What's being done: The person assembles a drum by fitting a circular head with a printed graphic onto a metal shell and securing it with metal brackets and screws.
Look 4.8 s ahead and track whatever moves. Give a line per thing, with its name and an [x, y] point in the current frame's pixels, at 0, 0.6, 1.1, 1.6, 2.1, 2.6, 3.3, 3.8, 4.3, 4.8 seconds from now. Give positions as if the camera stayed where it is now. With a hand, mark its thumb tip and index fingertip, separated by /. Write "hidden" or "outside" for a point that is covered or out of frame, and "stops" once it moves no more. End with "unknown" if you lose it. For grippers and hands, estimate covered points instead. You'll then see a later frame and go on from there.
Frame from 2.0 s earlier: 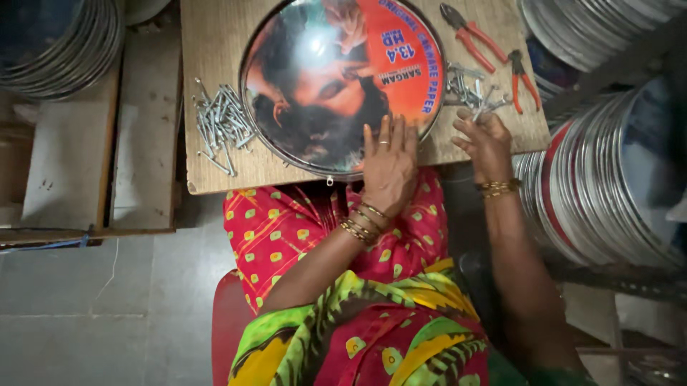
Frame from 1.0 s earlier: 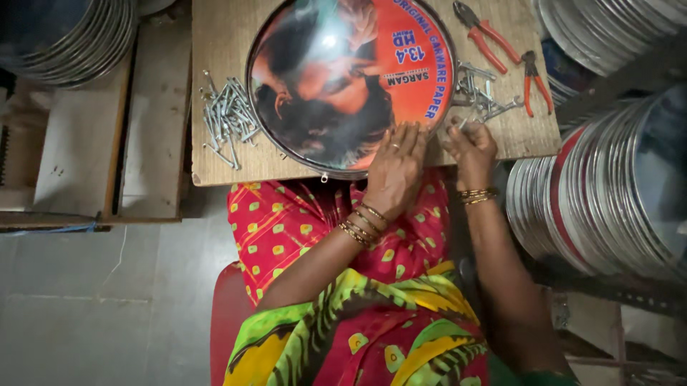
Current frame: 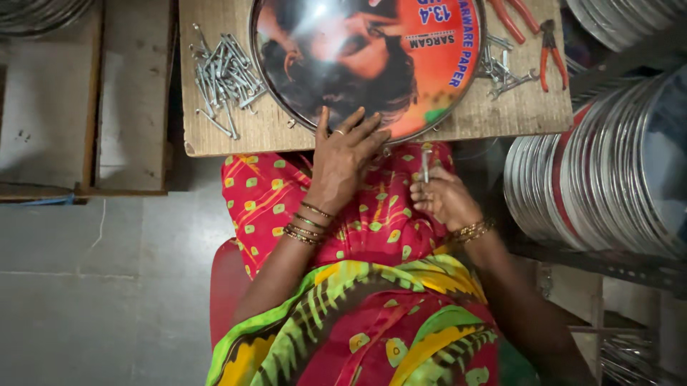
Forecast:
long silver bolt: [425, 166] [407, 154] [409, 152] [401, 171] [394, 176] [395, 174] [386, 167] [385, 159] hidden hidden
left hand: [374, 151]/[387, 131] [375, 150]/[385, 132] [373, 152]/[387, 134] [376, 154]/[385, 134] [376, 156]/[385, 134] [378, 153]/[386, 134] [373, 157]/[386, 132] [374, 155]/[386, 131] [386, 158]/[407, 138] [393, 152]/[409, 137]
right hand: [421, 182]/[421, 180] [389, 157]/[389, 159] [394, 153]/[394, 160] [399, 169]/[390, 170] [402, 181]/[386, 177] [404, 177]/[393, 174] [384, 179]/[380, 169] [387, 168]/[388, 159] [393, 158]/[399, 147] [394, 155]/[399, 137]

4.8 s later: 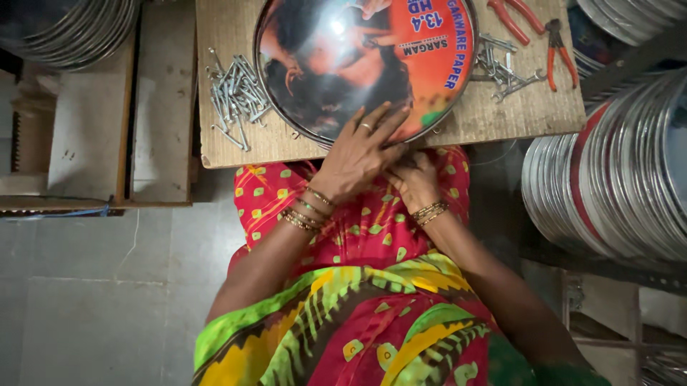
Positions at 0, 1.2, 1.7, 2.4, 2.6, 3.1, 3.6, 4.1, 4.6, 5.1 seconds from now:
long silver bolt: hidden [392, 151] [390, 153] [386, 156] [383, 155] [383, 155] [372, 156] stops
left hand: [388, 159]/[403, 144] [386, 159]/[385, 137] [381, 165]/[400, 149] [385, 167]/[377, 162] [382, 163]/[377, 157] [381, 161]/[376, 156] [375, 162]/[370, 158] stops
right hand: [395, 162]/[399, 145] [394, 160]/[397, 155] [393, 161]/[400, 152] [394, 167]/[405, 156] [397, 168]/[403, 160] [392, 165]/[381, 164] [388, 164]/[375, 164] stops

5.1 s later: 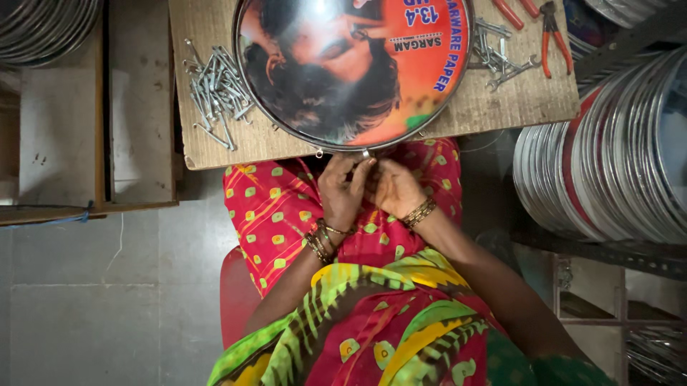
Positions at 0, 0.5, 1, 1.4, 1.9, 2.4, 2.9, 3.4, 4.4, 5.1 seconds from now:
long silver bolt: [365, 154] [364, 155] [364, 154] [372, 156] [375, 153] [376, 152] [374, 154] [377, 153] stops
left hand: [370, 162]/[363, 158] [368, 162]/[362, 158] [368, 163]/[362, 160] [368, 165]/[367, 158] [369, 164]/[368, 156] [374, 163]/[363, 145] [377, 160]/[368, 147] [375, 155]/[370, 142] stops

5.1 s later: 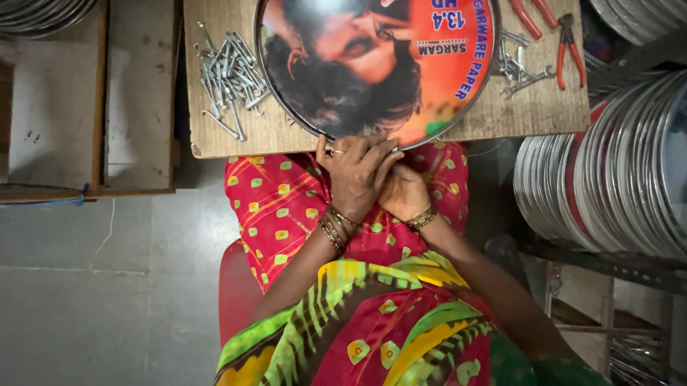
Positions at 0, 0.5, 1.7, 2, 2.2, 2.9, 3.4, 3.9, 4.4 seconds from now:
metal drum with printed head: [377, 51] [377, 52] [378, 53] [377, 53] [378, 53] [377, 51] [379, 50] [379, 50] [388, 43]
long silver bolt: [395, 149] [395, 149] [398, 151] [397, 152] [398, 151] [397, 150] [398, 149] [396, 149] [361, 143]
left hand: [396, 155]/[393, 140] [396, 155]/[394, 140] [397, 157]/[395, 141] [396, 157]/[395, 141] [397, 158]/[395, 141] [396, 157]/[394, 140] [397, 156]/[395, 140] [398, 156]/[395, 140] [364, 148]/[363, 134]
right hand: [396, 162]/[386, 154] [393, 158]/[383, 153] [397, 160]/[392, 159] [398, 162]/[390, 160] [396, 159]/[390, 159] [396, 161]/[387, 159] [396, 159]/[386, 156] [395, 159]/[389, 157] [402, 167]/[391, 169]

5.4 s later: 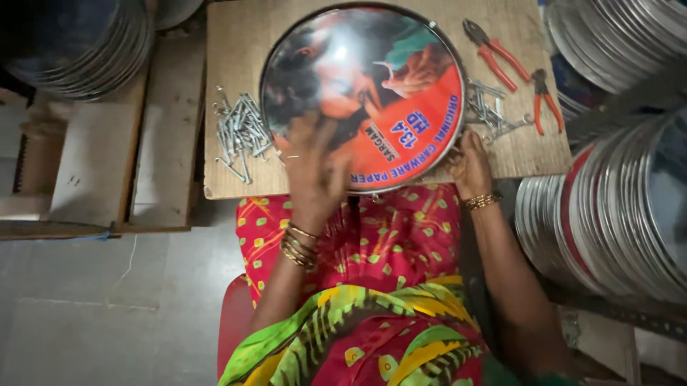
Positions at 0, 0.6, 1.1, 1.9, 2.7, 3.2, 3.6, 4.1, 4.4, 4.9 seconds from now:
metal drum with printed head: [363, 99] [365, 106] [364, 114] [374, 100] [358, 88] [359, 97] [359, 90] [370, 95] [356, 104] [391, 105]
long silver bolt: hidden [283, 162] [286, 181] [342, 217] [332, 213] [336, 211] [339, 209] [339, 204] [330, 210] [351, 209]
left hand: [346, 159]/[325, 126] [277, 138]/[285, 137] [281, 159]/[299, 152] [323, 187]/[378, 186] [342, 151]/[305, 91] [341, 156]/[321, 106] [326, 144]/[302, 100] [337, 136]/[310, 87] [326, 142]/[298, 96] [342, 203]/[324, 159]
right hand: [468, 134]/[457, 127] [462, 132]/[448, 121] [467, 129]/[473, 118] [422, 24]/outside [380, 6]/outside [388, 24]/outside [432, 35]/outside [486, 150]/[483, 145] [466, 163]/[463, 158] [451, 104]/[444, 92]

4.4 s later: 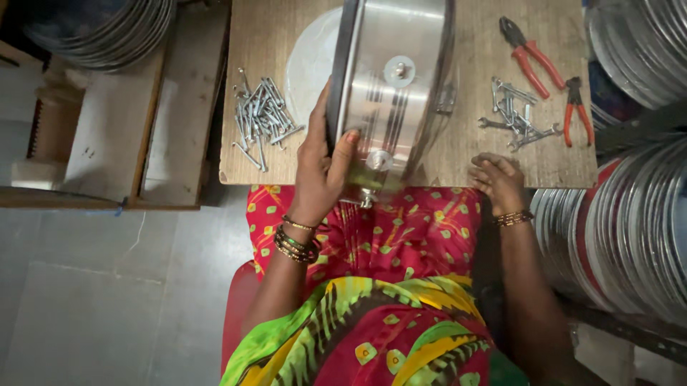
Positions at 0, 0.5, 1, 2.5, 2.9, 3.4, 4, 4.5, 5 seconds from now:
metal drum with printed head: [389, 94] [417, 98] [427, 80] [371, 71] [367, 64] [377, 63] [374, 65] [376, 68] [371, 64]
long silver bolt: [353, 202] [367, 203] hidden [342, 179] [343, 180] [347, 182] [343, 178] stops
long silver bolt: hidden hidden hidden hidden hidden hidden [544, 91] [446, 128] [380, 115]
left hand: [354, 132]/[329, 82] [361, 196]/[346, 149] [373, 177]/[365, 138] [325, 115]/[310, 84] [318, 123]/[303, 94] [328, 122]/[314, 86] [330, 119]/[314, 76] [337, 114]/[318, 71] [341, 112]/[320, 68]
right hand: [484, 163]/[482, 158] [477, 101]/[470, 89] [484, 51]/[462, 38] [538, 141]/[537, 139] [523, 132]/[530, 125] [544, 122]/[545, 114] [535, 95]/[534, 89] [477, 113]/[476, 99] [392, 118]/[381, 93]

